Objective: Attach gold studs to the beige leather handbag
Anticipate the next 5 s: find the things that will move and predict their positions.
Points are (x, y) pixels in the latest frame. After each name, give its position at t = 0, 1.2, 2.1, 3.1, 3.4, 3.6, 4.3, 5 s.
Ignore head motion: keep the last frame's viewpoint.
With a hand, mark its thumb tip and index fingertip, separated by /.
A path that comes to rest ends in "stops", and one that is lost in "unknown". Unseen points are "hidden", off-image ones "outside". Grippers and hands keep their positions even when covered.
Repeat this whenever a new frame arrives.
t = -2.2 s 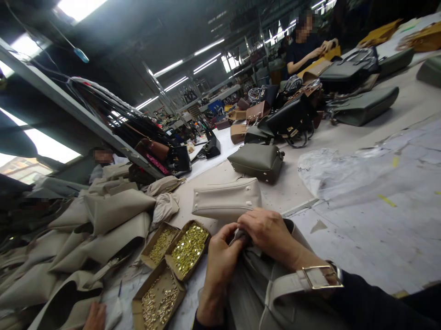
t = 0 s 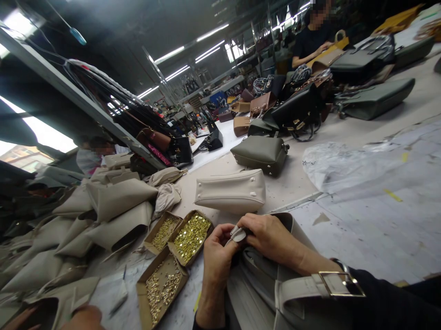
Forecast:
left hand: (244, 237)/(237, 230) (234, 245)/(235, 229) (236, 241)/(234, 229) (232, 241)/(228, 228) (232, 239)/(226, 227) (232, 238)/(224, 228) (232, 237)/(226, 227) (231, 240)/(231, 230)
right hand: (247, 235)/(241, 233) (245, 232)/(235, 230) (247, 231)/(235, 228) (244, 235)/(242, 240) (233, 236)/(232, 241) (242, 234)/(239, 239) (244, 229)/(231, 223) (241, 232)/(227, 231)

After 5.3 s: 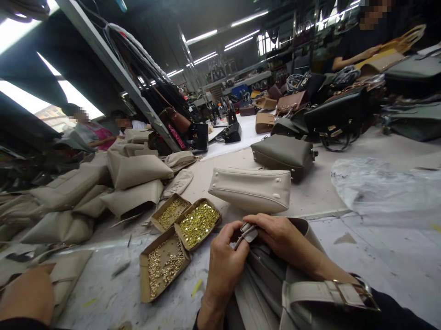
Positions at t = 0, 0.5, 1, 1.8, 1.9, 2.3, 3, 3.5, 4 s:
beige leather handbag with buckle strap: (276, 284) (259, 274) (249, 263) (251, 262) (251, 261) (255, 261) (257, 259) (254, 260) (257, 263)
left hand: (246, 238)/(247, 227) (241, 249)/(247, 239) (241, 265)/(240, 251) (240, 261)/(246, 253) (237, 260)/(244, 253) (238, 261)/(244, 243) (244, 259)/(251, 245) (248, 258)/(250, 244) (247, 259)/(249, 247)
right hand: (257, 229)/(244, 222) (261, 235)/(247, 231) (269, 254)/(247, 242) (270, 253)/(251, 246) (269, 253)/(251, 245) (272, 252)/(255, 244) (264, 243)/(256, 242) (261, 244)/(252, 244) (273, 251)/(257, 245)

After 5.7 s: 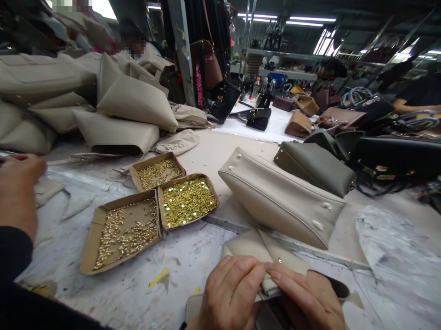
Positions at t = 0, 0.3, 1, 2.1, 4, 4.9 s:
beige leather handbag with buckle strap: (270, 301) (269, 301) (269, 305) (267, 313) (263, 293) (263, 316)
left hand: (263, 293)/(264, 271) (260, 301)/(261, 282) (258, 291)/(263, 282) (257, 285)/(261, 274) (256, 290)/(258, 273) (256, 293)/(258, 278)

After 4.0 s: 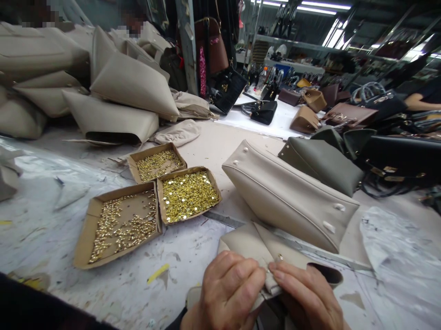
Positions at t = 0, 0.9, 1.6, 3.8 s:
beige leather handbag with buckle strap: (270, 297) (270, 323) outside outside
left hand: (264, 295)/(265, 276) (264, 299)/(267, 283) (268, 315)/(270, 299) outside/(246, 303)
right hand: (289, 291)/(275, 279) (283, 295)/(274, 282) (282, 308)/(277, 301) (129, 222)/(117, 232)

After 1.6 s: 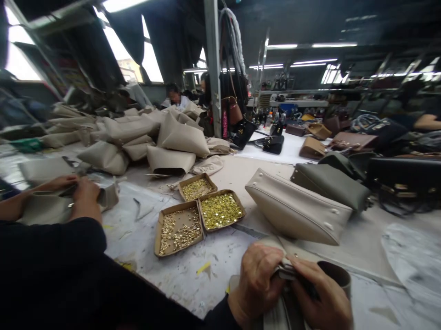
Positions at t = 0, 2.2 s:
beige leather handbag with buckle strap: (289, 298) (255, 291)
left hand: (287, 275)/(287, 264) (276, 271)/(270, 255)
right hand: (299, 278)/(293, 270) (197, 217)/(191, 222)

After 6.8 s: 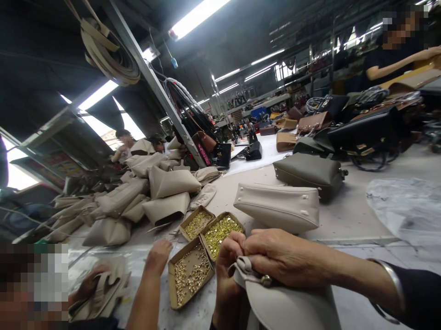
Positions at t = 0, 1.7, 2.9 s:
beige leather handbag with buckle strap: (286, 303) (281, 296) (328, 297)
left hand: (181, 244)/(175, 258) (242, 240)/(232, 228) (331, 258)/(337, 253)
right hand: (250, 263)/(259, 272) outside (364, 253)/(357, 250)

